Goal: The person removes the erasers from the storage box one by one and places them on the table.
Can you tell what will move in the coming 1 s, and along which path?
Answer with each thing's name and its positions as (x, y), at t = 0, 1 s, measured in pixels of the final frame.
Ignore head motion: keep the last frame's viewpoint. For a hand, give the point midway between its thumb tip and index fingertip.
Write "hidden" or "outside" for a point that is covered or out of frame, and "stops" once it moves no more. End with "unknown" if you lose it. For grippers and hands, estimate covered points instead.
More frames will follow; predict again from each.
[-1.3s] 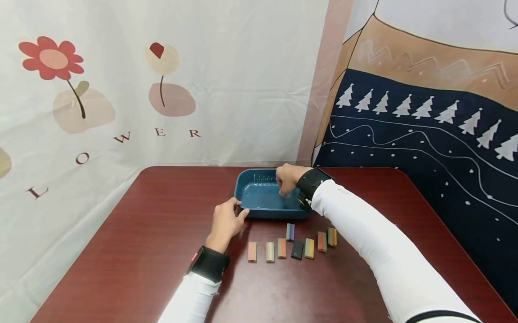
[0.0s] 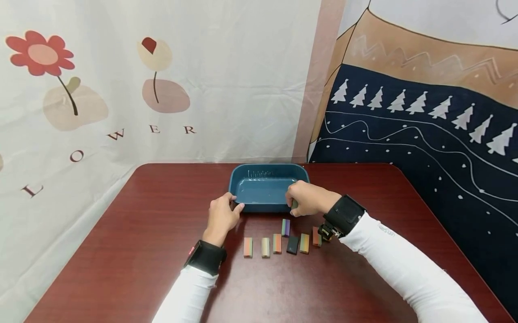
small multicolored eraser: (294, 204) (296, 227)
right hand: (292, 212) (295, 233)

